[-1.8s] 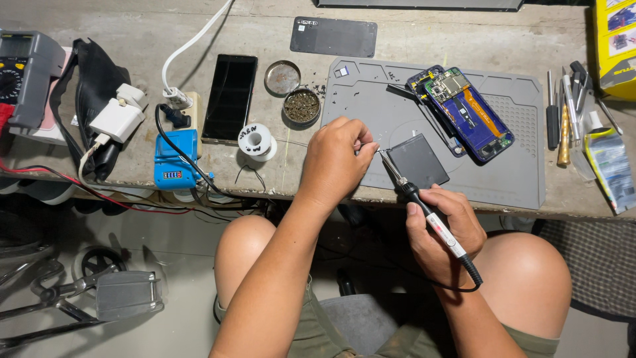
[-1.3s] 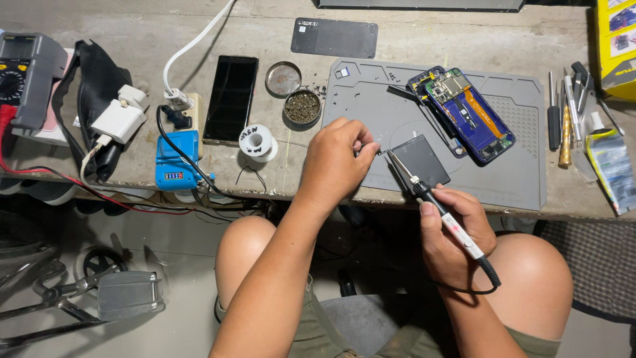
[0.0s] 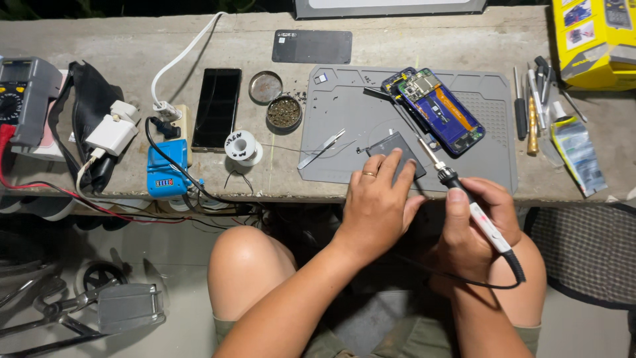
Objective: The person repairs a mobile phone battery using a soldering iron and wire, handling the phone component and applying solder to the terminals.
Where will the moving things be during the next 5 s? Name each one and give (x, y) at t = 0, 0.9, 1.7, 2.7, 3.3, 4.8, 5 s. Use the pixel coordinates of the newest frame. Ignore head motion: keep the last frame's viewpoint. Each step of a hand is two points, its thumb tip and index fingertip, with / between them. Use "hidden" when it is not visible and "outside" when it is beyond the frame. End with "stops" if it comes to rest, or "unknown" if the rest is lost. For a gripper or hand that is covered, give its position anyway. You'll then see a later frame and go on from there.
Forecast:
white-handled soldering iron: (466, 201) (464, 187) (471, 186) (467, 190) (462, 189) (456, 190) (450, 188)
black phone battery: (396, 158) (397, 155) (398, 159) (374, 145) (366, 139) stops
left hand: (419, 199)/(411, 163) (415, 190)/(413, 158) (403, 189)/(406, 146) (362, 156)/(361, 128) (363, 153)/(365, 132) (323, 149)/(315, 139) (325, 158)/(314, 157)
right hand: (460, 192)/(467, 183) (456, 173)/(463, 170) (464, 172)/(472, 169) (459, 178)/(469, 176) (455, 177)/(463, 175) (447, 178)/(457, 175) (442, 180)/(452, 175)

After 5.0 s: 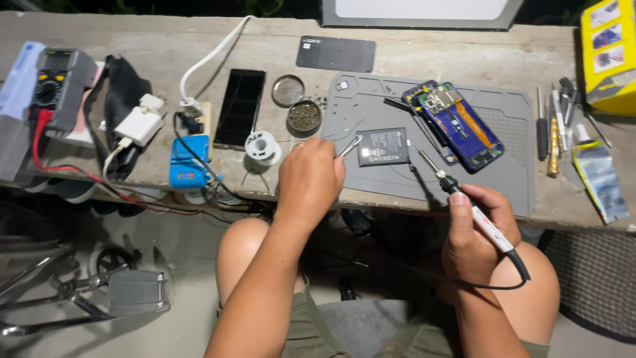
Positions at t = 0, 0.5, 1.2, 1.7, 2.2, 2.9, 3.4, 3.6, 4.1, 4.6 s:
white-handled soldering iron: (466, 203) (440, 199) (416, 188) (418, 191) (420, 193) (418, 193) (419, 194) (432, 197) (465, 223) (457, 230)
metal tweezers: (346, 149) (251, 136) (234, 108) (257, 114) (266, 108) (265, 109) (261, 109) (277, 131) (402, 155) (404, 154)
left hand: (341, 163)/(330, 161) (287, 127)/(280, 125) (271, 108)/(267, 101) (283, 116)/(282, 113) (283, 118)/(285, 112) (283, 117)/(283, 112) (283, 116)/(282, 111) (302, 120)/(303, 116) (405, 162)/(401, 156) (405, 164)/(400, 160)
right hand: (458, 194)/(469, 190) (435, 194)/(440, 184) (411, 184)/(416, 175) (412, 187)/(416, 177) (414, 189)/(419, 178) (412, 188)/(416, 179) (412, 189)/(416, 180) (425, 193)/(430, 184) (458, 207)/(466, 207) (451, 218)/(457, 217)

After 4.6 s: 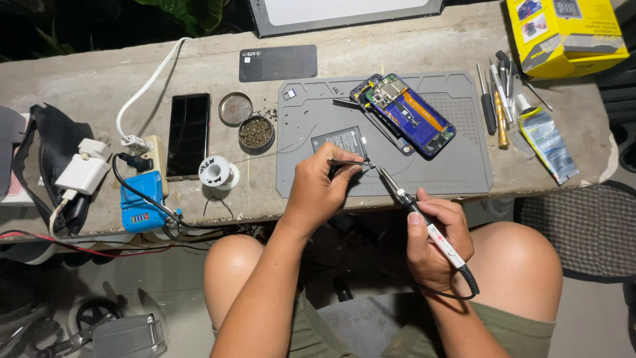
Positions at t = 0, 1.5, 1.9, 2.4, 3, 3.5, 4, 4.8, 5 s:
metal tweezers: (345, 162) (348, 167) (346, 167) (344, 166) (342, 166) (341, 166) (340, 166) (339, 165) (326, 160)
left hand: (362, 164)/(356, 161) (365, 169)/(357, 165) (364, 168)/(356, 165) (363, 167)/(355, 163) (363, 167)/(354, 162) (362, 167)/(355, 162) (362, 167)/(355, 161) (362, 168)/(355, 160) (352, 162)/(345, 149)

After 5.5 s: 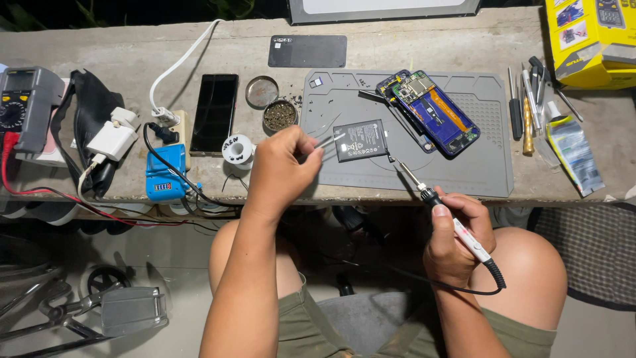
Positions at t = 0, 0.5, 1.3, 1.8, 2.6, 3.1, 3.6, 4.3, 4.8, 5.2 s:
metal tweezers: (325, 143) (332, 146) (321, 154) (314, 158) stops
white solder wire spool: (238, 151) (238, 151) (254, 148) (265, 146) stops
left hand: (319, 150)/(310, 154) (325, 134)/(317, 137) (347, 125)/(351, 128) (381, 154)/(377, 152) (385, 155)/(378, 158) stops

